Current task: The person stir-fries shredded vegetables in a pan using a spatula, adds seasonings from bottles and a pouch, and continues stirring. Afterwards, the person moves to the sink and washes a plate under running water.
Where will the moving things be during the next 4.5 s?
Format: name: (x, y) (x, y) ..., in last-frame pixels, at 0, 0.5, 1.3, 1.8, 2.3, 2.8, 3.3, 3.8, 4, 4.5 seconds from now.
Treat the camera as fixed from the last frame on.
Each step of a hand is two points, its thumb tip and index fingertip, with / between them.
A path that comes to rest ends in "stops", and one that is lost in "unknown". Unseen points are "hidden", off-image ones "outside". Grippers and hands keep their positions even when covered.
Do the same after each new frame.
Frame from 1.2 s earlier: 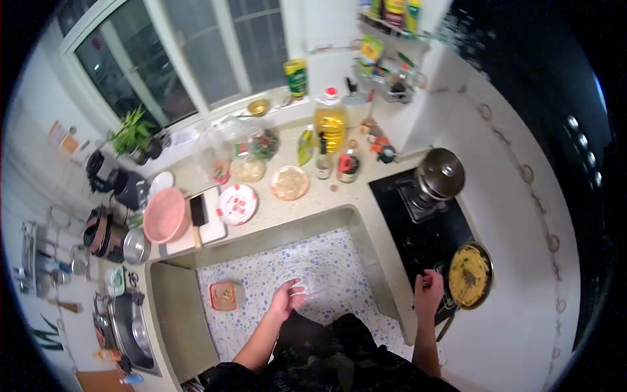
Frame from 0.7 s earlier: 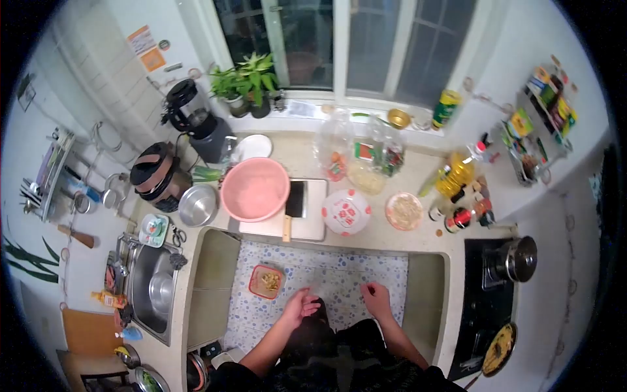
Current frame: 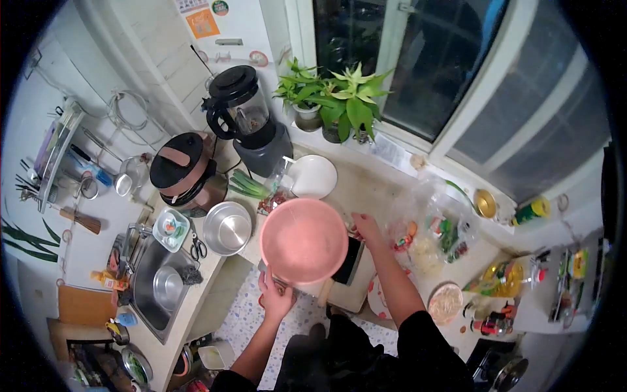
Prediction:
white plate with dark rim: (312, 177) (311, 176) (273, 221) (160, 325) (144, 312) (141, 286) (139, 279) (138, 280) (144, 284) (137, 282)
left hand: (291, 286)/(268, 267) (282, 275)/(264, 265) (229, 312)/(216, 295) (142, 335)/(155, 327) (146, 332)/(149, 323) (146, 303)/(150, 297) (143, 296)/(142, 290) (141, 292)/(144, 290) (141, 292)/(150, 291) (136, 289)/(144, 288)
right hand: (353, 213)/(353, 222) (327, 188)/(325, 195) (310, 239)/(307, 245) (181, 322)/(184, 326) (147, 285)/(153, 281) (138, 245)/(140, 231) (157, 280)/(150, 270) (148, 304)/(142, 294) (141, 291)/(143, 282) (141, 301)/(144, 295)

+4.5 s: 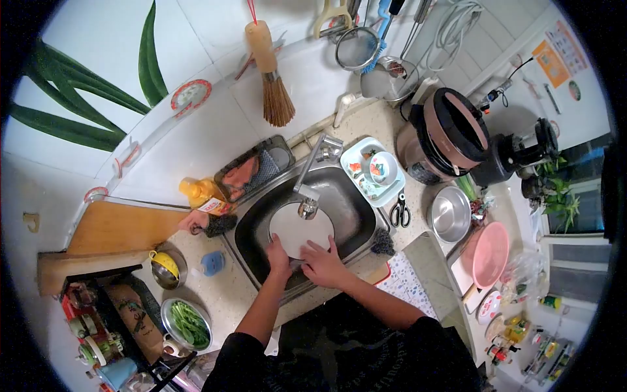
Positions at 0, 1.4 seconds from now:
right hand: (304, 266)/(303, 254) (326, 189)/(322, 175)

